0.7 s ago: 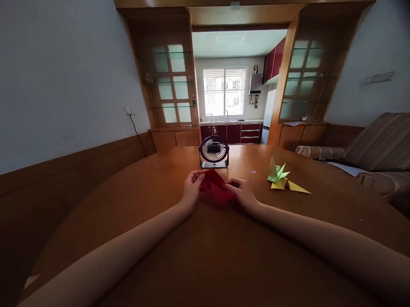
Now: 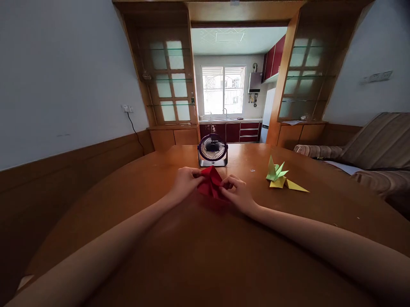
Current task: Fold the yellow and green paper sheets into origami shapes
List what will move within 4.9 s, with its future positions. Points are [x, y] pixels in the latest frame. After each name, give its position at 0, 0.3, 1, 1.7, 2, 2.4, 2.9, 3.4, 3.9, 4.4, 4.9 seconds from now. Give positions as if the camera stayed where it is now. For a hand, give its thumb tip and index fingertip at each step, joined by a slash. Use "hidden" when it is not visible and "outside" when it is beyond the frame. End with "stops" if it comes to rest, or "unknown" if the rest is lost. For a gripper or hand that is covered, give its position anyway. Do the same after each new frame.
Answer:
red origami paper: [212, 182] [214, 183] [215, 182] [216, 183] [216, 183] [207, 173] [207, 176] [203, 181] [214, 187] [221, 191] [215, 182]
left hand: [206, 178]/[207, 181] [207, 175]/[209, 174] [216, 183]/[213, 175] [208, 181]/[209, 177] [216, 184]/[214, 178] [203, 171]/[197, 160] [204, 174]/[199, 167] [201, 177]/[205, 179] [211, 189]/[207, 170] [222, 198]/[217, 168] [208, 181]/[207, 171]
right hand: [221, 188]/[221, 189] [223, 181]/[224, 185] [222, 186]/[221, 188] [224, 178]/[224, 181] [223, 178]/[225, 181] [216, 190]/[220, 185] [220, 189]/[219, 194] [219, 200]/[209, 197] [221, 188]/[217, 179] [228, 183]/[227, 172] [231, 179]/[232, 178]

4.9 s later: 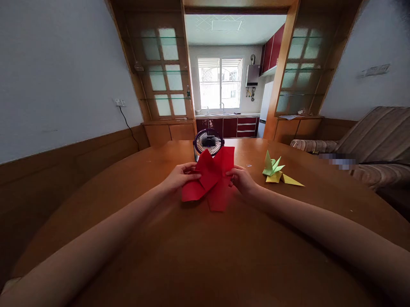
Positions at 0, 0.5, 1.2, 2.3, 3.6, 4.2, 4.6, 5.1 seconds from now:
red origami paper: [211, 177] [206, 173] [206, 181] [188, 193] [174, 192] stops
green origami paper: [272, 167] [272, 167] [272, 167] [258, 165] [210, 187] [212, 189] [207, 180] [208, 182]
left hand: [204, 177]/[204, 167] [189, 164]/[190, 166] [187, 186]/[190, 174] [201, 190]/[194, 176] [209, 189]/[213, 186] [221, 208]/[221, 195] [213, 185]/[214, 186] [211, 179]/[210, 183]
right hand: [227, 175]/[229, 173] [230, 174]/[229, 171] [229, 176]/[229, 168] [258, 161]/[255, 158] [218, 181]/[219, 181] [220, 178]/[219, 178] [220, 180]/[214, 175] [219, 181]/[221, 173]

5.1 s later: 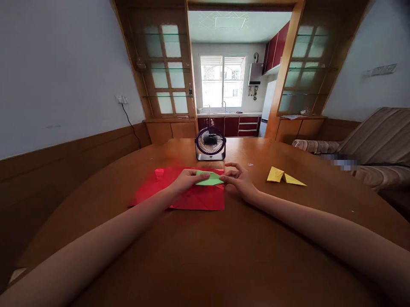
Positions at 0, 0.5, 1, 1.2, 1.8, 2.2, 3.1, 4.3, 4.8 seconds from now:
green origami paper: [209, 178] [215, 177] [216, 171] [217, 172] [217, 175] [217, 173] [215, 174] [209, 173] [208, 172]
left hand: [212, 175]/[211, 180] [208, 173]/[213, 175] [216, 183]/[211, 177] [215, 181]/[212, 179] [219, 183]/[217, 183] [220, 186]/[220, 178] [214, 184]/[216, 180] [199, 171]/[200, 170] [209, 175]/[204, 160]
right hand: [221, 178]/[223, 170] [224, 172]/[227, 170] [219, 178]/[223, 179] [219, 180]/[224, 178] [219, 182]/[222, 180] [220, 178]/[223, 176] [220, 179]/[222, 172] [223, 178]/[223, 178] [218, 183]/[216, 179]

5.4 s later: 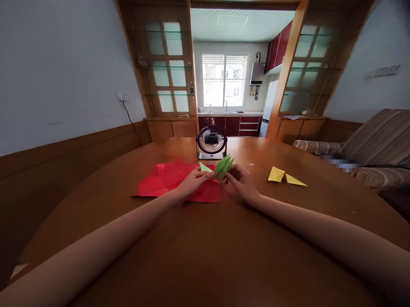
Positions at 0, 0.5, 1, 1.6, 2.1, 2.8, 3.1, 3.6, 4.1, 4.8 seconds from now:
green origami paper: [220, 168] [221, 168] [220, 167] [218, 159] [226, 168] [217, 174] [216, 176] [215, 176] [213, 178] [214, 183]
left hand: [216, 173]/[217, 179] [214, 175]/[214, 178] [211, 177]/[212, 181] [218, 168]/[215, 172] [220, 173]/[221, 176] [216, 172]/[213, 171] [218, 181]/[214, 171] [214, 173]/[210, 166] [214, 177]/[213, 171] [216, 177]/[217, 174]

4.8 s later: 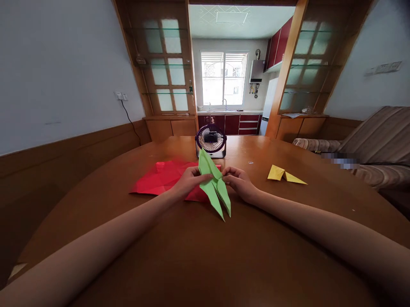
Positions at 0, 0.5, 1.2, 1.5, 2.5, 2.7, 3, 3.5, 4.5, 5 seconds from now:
left hand: [215, 176]/[216, 173] [212, 174]/[206, 170] [214, 174]/[209, 168] [215, 178]/[212, 170] [213, 178]/[207, 172] [214, 181]/[206, 170] [213, 181]/[206, 171] [209, 177]/[211, 178] [219, 178]/[213, 174] [216, 176]/[215, 170]
right hand: [222, 179]/[223, 176] [222, 179]/[223, 176] [221, 179]/[223, 172] [220, 183]/[220, 177] [217, 178]/[224, 177] [218, 177]/[222, 174] [221, 176]/[221, 168] [221, 175]/[221, 174] [219, 182]/[219, 174] [222, 177]/[225, 178]

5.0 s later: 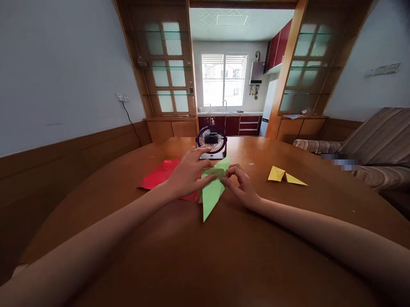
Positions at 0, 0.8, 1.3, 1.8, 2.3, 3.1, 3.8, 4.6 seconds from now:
green origami paper: [213, 187] [210, 191] [210, 193] [220, 186] [216, 182] [213, 182] [208, 178] [194, 176]
left hand: [217, 177]/[216, 171] [220, 181]/[225, 179] [221, 169]/[222, 173] [215, 180]/[220, 166] [217, 181]/[218, 176] [203, 180]/[205, 176] [202, 167]/[192, 171] [184, 168]/[190, 152]
right hand: [223, 178]/[226, 180] [223, 183]/[221, 181] [221, 182]/[218, 182] [223, 176]/[223, 180] [223, 173]/[223, 173] [225, 177]/[229, 162] [217, 196]/[217, 168] [216, 197]/[207, 187]

